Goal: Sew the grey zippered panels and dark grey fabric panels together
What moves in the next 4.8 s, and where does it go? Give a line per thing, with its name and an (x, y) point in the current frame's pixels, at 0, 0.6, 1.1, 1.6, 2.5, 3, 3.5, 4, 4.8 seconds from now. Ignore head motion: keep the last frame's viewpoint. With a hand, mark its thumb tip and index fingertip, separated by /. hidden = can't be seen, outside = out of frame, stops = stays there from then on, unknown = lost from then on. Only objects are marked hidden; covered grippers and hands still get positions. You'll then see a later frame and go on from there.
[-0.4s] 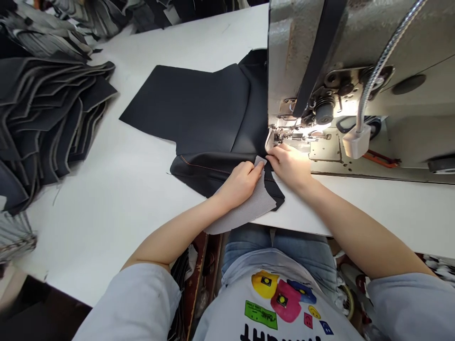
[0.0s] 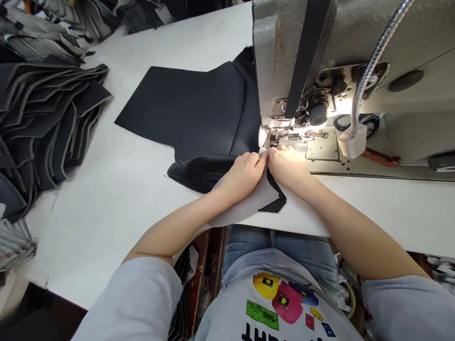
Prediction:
large dark grey panel with light grey seamed back: (203, 123) (202, 119) (204, 118) (209, 117) (208, 118) (206, 117) (210, 115) stops
small rounded fabric panel, light grey side up: (247, 202) (244, 197) (245, 197) (259, 193) (262, 191) (262, 191) (263, 191) (257, 188) (247, 200)
left hand: (259, 163)/(263, 153) (257, 163)/(264, 161) (261, 160)/(265, 162) (268, 153)/(273, 154) (268, 151)/(270, 153) (268, 151)/(271, 154) (271, 157)/(277, 150) (294, 175)/(278, 149) (277, 171)/(278, 162)
right hand: (273, 154)/(273, 158) (282, 190)/(276, 188) (268, 190)/(266, 195) (282, 182)/(280, 190) (287, 181)/(284, 189) (287, 180)/(284, 189) (283, 188)/(277, 193) (282, 200)/(271, 203) (267, 207)/(261, 199)

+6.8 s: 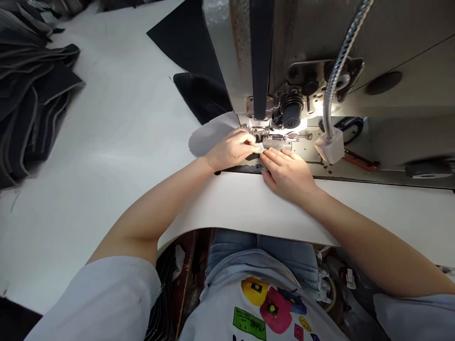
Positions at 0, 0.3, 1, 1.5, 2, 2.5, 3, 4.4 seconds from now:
large dark grey panel with light grey seamed back: (200, 64) (201, 64) (201, 64) (202, 52) (200, 46) (197, 40) (77, 218) outside
small rounded fabric panel, light grey side up: (215, 134) (215, 133) (215, 132) (213, 121) (216, 118) (232, 120) (235, 215) hidden
left hand: (254, 149)/(257, 153) (252, 147)/(257, 149) (252, 150)/(253, 154) (256, 146)/(251, 142) (247, 137)/(247, 137) (226, 118)/(207, 112) (197, 244)/(201, 229) unknown
right hand: (265, 168)/(260, 156) (267, 162)/(258, 152) (269, 160)/(261, 152) (268, 160)/(264, 148) (269, 159)/(264, 149) (271, 163)/(264, 157) (259, 201)/(234, 202) (249, 196)/(237, 191)

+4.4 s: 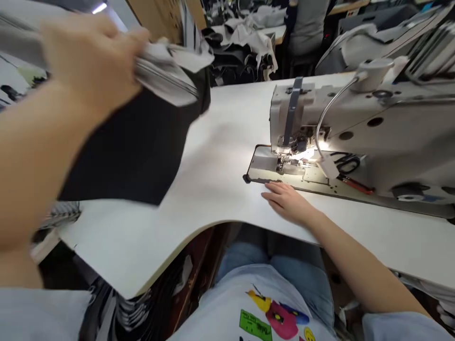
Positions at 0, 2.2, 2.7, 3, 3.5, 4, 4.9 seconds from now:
large dark grey panel with light grey seamed back: (135, 128) hidden hidden (223, 139) (227, 139) (234, 140) (246, 135)
small rounded fabric panel, dark side up: hidden outside outside (322, 217) (284, 207) (276, 209) (297, 208)
right hand: (270, 199)/(261, 196) outside outside (322, 248)/(317, 250) (285, 234)/(285, 221) (285, 200)/(273, 194) (303, 191)/(290, 188)

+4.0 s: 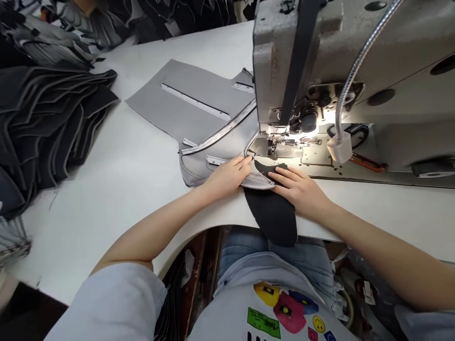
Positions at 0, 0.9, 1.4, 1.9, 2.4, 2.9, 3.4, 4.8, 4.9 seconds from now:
large dark grey panel with light grey seamed back: (206, 121) (222, 111) (224, 111) (224, 110) (224, 111) (224, 112) (225, 112) (230, 109) (230, 110)
small rounded fabric panel, dark side up: (273, 204) (298, 201) (302, 202) (303, 202) (305, 200) (303, 199) (309, 200) (240, 191) (240, 193)
left hand: (236, 176)/(247, 173) (245, 168)/(259, 166) (250, 168)/(266, 165) (251, 168)/(265, 166) (254, 166)/(266, 164) (260, 168)/(268, 166) (259, 169)/(267, 169) (266, 161)/(277, 162) (263, 163)/(266, 167)
right hand: (282, 192)/(267, 186) (304, 180)/(287, 177) (310, 180)/(291, 178) (311, 179)/(293, 178) (311, 177)/(295, 176) (310, 178)/(294, 175) (313, 180)/(294, 177) (243, 192)/(231, 185) (245, 195)/(233, 191)

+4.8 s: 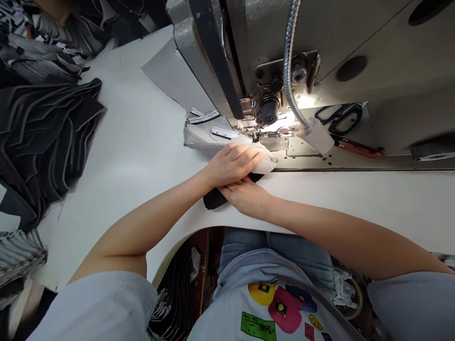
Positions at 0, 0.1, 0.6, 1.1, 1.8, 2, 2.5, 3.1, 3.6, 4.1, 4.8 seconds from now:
large dark grey panel with light grey seamed back: (199, 106) (200, 107) (199, 107) (196, 103) (200, 96) (201, 90) (199, 91) (201, 116) (202, 96) (199, 89) (204, 81)
small rounded fabric panel, dark side up: (226, 191) (226, 194) (231, 184) (215, 171) (209, 158) (209, 152) (208, 147) (206, 149) (213, 148) (208, 149) (208, 140)
left hand: (248, 158)/(260, 157) (245, 160)/(251, 163) (242, 160)/(250, 149) (244, 155)/(250, 146) (239, 156)/(244, 160) (238, 152)/(244, 153) (244, 149)/(245, 154) (249, 148)/(243, 153) (251, 152)/(254, 150) (252, 152)/(254, 150) (248, 140)/(248, 147)
right hand: (228, 192)/(216, 186) (230, 196)/(219, 192) (266, 167)/(267, 175) (259, 172)/(254, 170) (221, 195)/(228, 186) (219, 191)/(225, 178) (214, 190)/(219, 175) (257, 144)/(255, 150) (261, 156)/(261, 159) (266, 155)/(259, 149) (265, 154)/(262, 146)

